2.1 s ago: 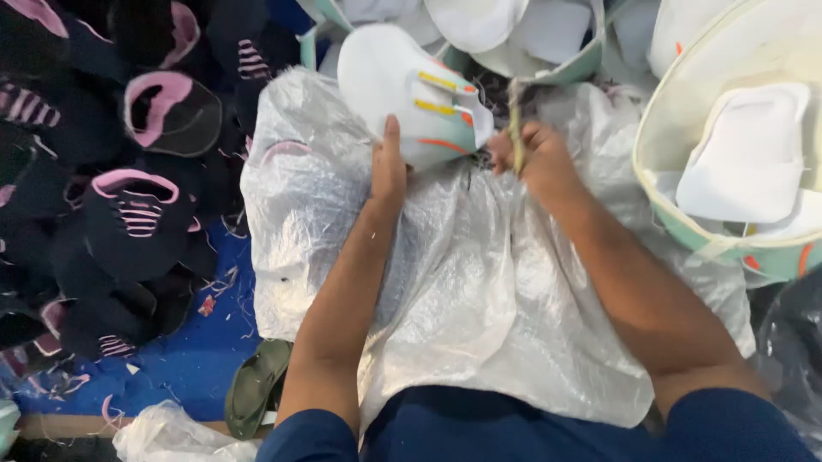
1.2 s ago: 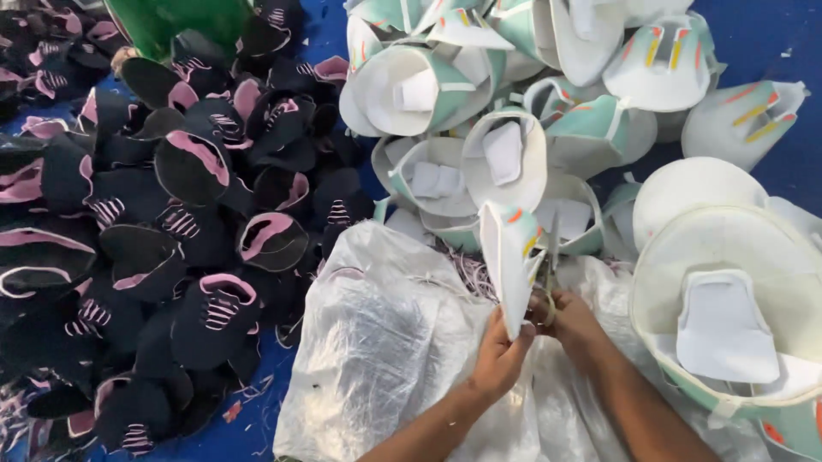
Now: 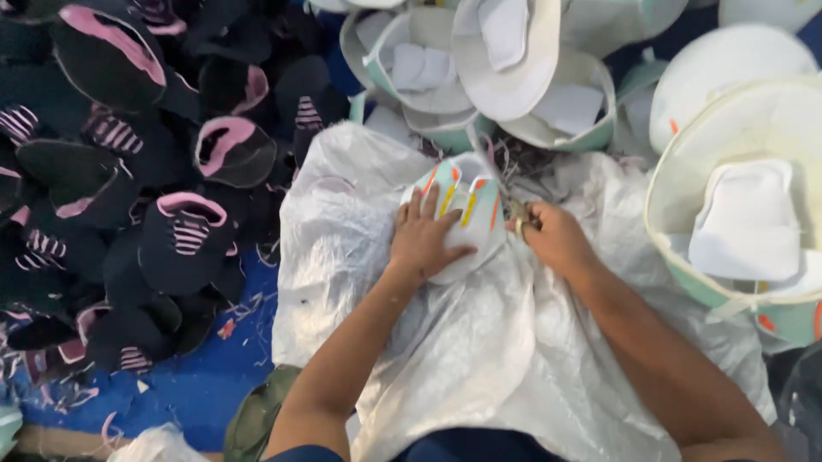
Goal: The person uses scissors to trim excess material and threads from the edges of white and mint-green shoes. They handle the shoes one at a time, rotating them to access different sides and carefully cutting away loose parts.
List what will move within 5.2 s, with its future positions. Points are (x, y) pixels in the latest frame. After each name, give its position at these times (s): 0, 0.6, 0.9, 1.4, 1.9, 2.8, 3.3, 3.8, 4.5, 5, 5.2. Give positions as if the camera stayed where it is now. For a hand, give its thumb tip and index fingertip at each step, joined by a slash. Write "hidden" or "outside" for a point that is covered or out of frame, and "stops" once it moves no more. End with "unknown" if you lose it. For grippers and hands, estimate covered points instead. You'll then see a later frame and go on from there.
metal scissors with yellowish handles: (510, 201) (519, 237) (518, 237) (517, 237) (513, 236) (515, 238) (515, 238) (518, 238) (519, 226) (509, 237) (509, 236)
left hand: (471, 250)/(460, 204) (444, 207)/(438, 214) (442, 205)/(440, 204) (446, 218)/(452, 210) (448, 222)/(449, 215) (467, 236)/(464, 220) (453, 221)/(445, 219) (461, 224)/(453, 221) (431, 199)/(424, 183) (447, 216)/(442, 211) (451, 219)/(446, 212)
right hand: (515, 226)/(515, 221) (538, 263)/(548, 236) (539, 262)/(549, 238) (544, 262)/(550, 237) (543, 261)/(546, 236) (543, 261)/(545, 238) (547, 262)/(550, 242) (551, 260)/(554, 244) (527, 263)/(558, 248) (518, 271)/(548, 249) (522, 268)/(545, 250)

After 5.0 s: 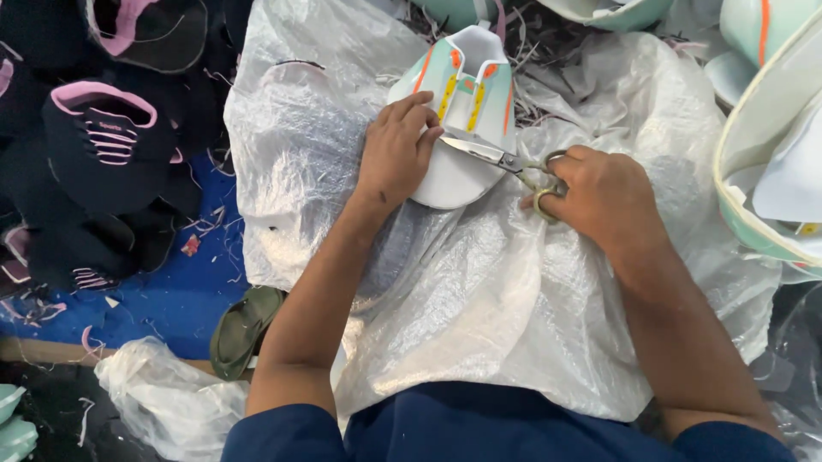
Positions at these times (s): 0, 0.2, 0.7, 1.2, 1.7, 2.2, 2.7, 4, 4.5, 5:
white and mint-green shoe upper: (457, 118) (460, 121) (458, 125) (453, 91) (496, 157) (462, 74) (448, 65) (470, 99) (463, 97) (384, 104)
metal scissors with yellowish handles: (514, 164) (514, 162) (555, 119) (604, 100) (585, 107) (560, 182) (477, 207) (586, 104) (585, 105) (589, 78)
left hand: (436, 133)/(430, 127) (442, 137)/(436, 129) (495, 160)/(465, 107) (487, 144)/(453, 125) (482, 149)/(441, 98) (456, 115)/(363, 60) (443, 122)/(311, 97) (439, 131)/(394, 54) (433, 127)/(386, 53) (314, 126)/(351, 58)
right hand: (521, 209)/(561, 182) (527, 205)/(556, 182) (544, 156)/(583, 160) (579, 140)/(600, 140) (557, 153)/(589, 146) (585, 269)/(529, 250) (484, 266)/(475, 265) (554, 153)/(600, 140) (555, 146)/(598, 141) (556, 125)/(577, 118)

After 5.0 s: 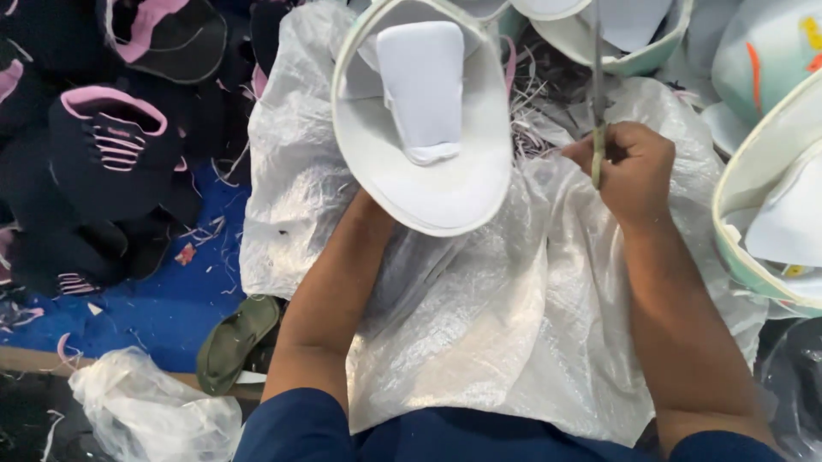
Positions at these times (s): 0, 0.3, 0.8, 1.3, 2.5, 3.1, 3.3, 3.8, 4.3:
white and mint-green shoe upper: (423, 113) (462, 130) (491, 81) (449, 68) (448, 67) (453, 65) (436, 59) (428, 53) (502, 80)
metal scissors with yellowish handles: (598, 109) (554, 138) (575, 92) (549, 117) (538, 125) (548, 133) (580, 119) (552, 129) (581, 108)
left hand: (360, 127)/(393, 70) (383, 104)/(433, 71) (451, 96)/(470, 82) (433, 81)/(414, 65) (434, 80)/(416, 65) (432, 82)/(421, 66) (423, 89)/(410, 72) (390, 94)/(385, 76) (433, 96)/(467, 81)
right hand: (566, 149)/(586, 145) (536, 186)/(538, 178) (548, 139)/(562, 140) (575, 146)/(587, 128) (540, 156)/(572, 136) (538, 153)/(568, 148) (547, 143)/(581, 140) (540, 147)/(571, 144) (554, 146)/(565, 143)

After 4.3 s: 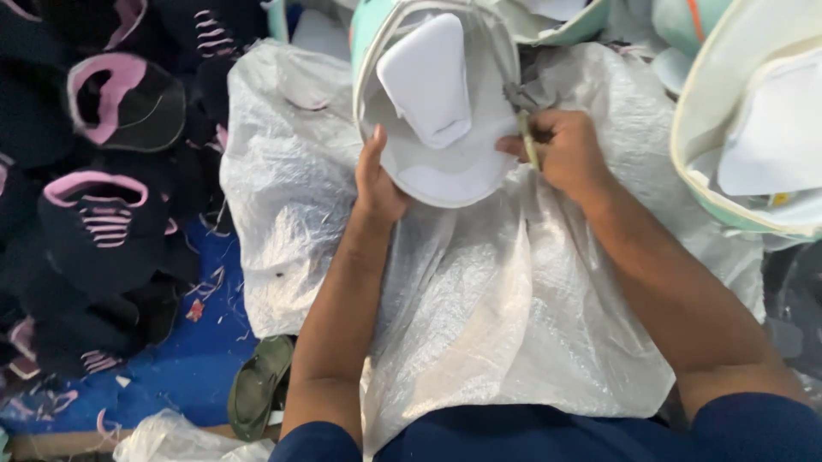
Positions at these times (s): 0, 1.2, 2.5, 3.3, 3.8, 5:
white and mint-green shoe upper: (437, 95) (473, 126) (461, 146) (409, 116) (460, 130) (347, 120)
metal scissors with yellowish handles: (519, 103) (601, 70) (559, 89) (565, 87) (526, 97) (537, 129)
left hand: (372, 127)/(405, 102) (446, 199)/(451, 140) (368, 155)/(431, 127) (333, 140)/(372, 90) (411, 169)/(444, 125) (243, 164)/(308, 101)
right hand: (503, 145)/(514, 138) (535, 114)/(552, 108) (513, 138)/(538, 104) (536, 113)/(550, 113) (512, 123)/(542, 129) (535, 185)/(512, 165)

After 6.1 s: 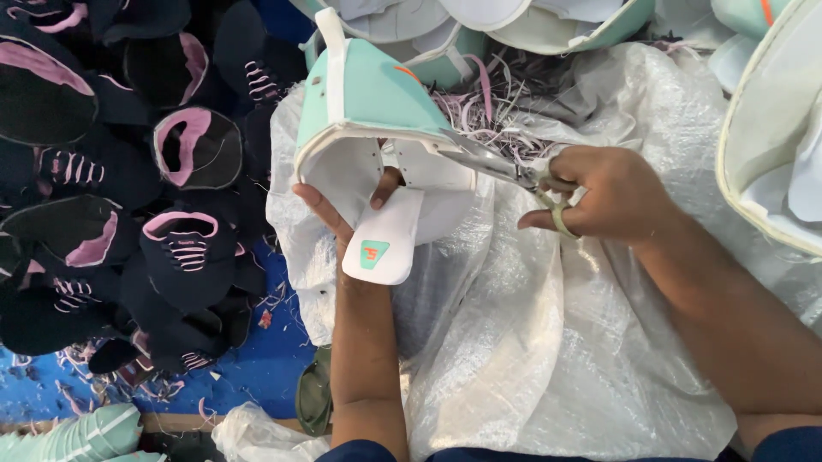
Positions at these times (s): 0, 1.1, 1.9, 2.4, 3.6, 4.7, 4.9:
white and mint-green shoe upper: (383, 149) (393, 156) (410, 157) (431, 161) (415, 206) (424, 198) (446, 198)
metal scissors with yellowish handles: (524, 177) (545, 138) (524, 117) (580, 101) (493, 154) (498, 138) (508, 152)
left hand: (288, 189)/(347, 130) (292, 188)/(351, 116) (307, 187)/(378, 136) (319, 172)/(395, 145) (396, 178)/(392, 144) (390, 224)/(394, 195) (388, 225)/(394, 196)
right hand: (528, 232)/(562, 192) (518, 202)/(559, 137) (512, 162)/(567, 123) (527, 144)/(560, 120) (508, 202)/(527, 157) (501, 185)/(534, 155) (504, 176)/(534, 159)

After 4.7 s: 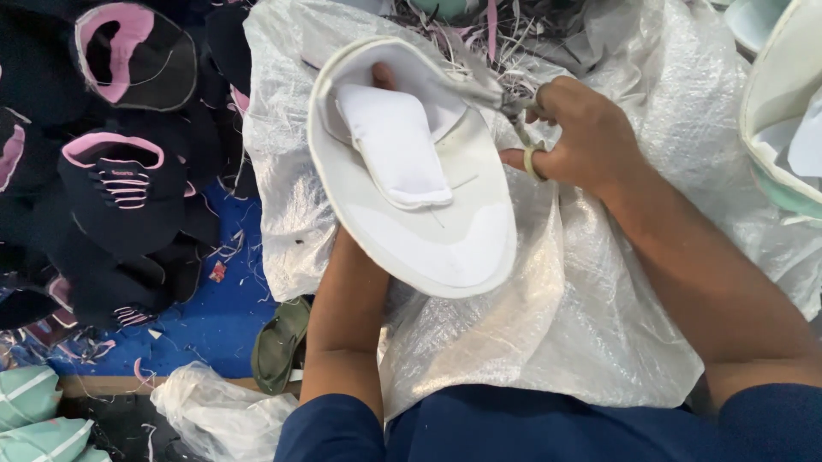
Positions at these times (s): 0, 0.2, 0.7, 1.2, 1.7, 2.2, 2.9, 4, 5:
white and mint-green shoe upper: (412, 167) (436, 168) (400, 174) (358, 119) (392, 128) (413, 134) (423, 136) (356, 106) (306, 96)
metal scissors with yellowish handles: (507, 105) (514, 122) (504, 105) (507, 117) (501, 116) (512, 122) (516, 118) (519, 97) (533, 86)
left hand: (373, 193)/(378, 160) (372, 193)/(378, 161) (371, 194)/(380, 162) (371, 196)/(384, 164) (369, 190)/(385, 157) (345, 149)/(366, 106) (350, 150)/(376, 109) (368, 198)/(396, 173) (394, 132)/(440, 103)
right hand: (505, 158)/(543, 128) (506, 149)/(540, 133) (499, 160)/(536, 126) (499, 159)/(544, 140) (500, 164)/(532, 138) (508, 168)/(539, 145) (510, 171)/(541, 147) (507, 155)/(552, 125) (514, 132)/(564, 125)

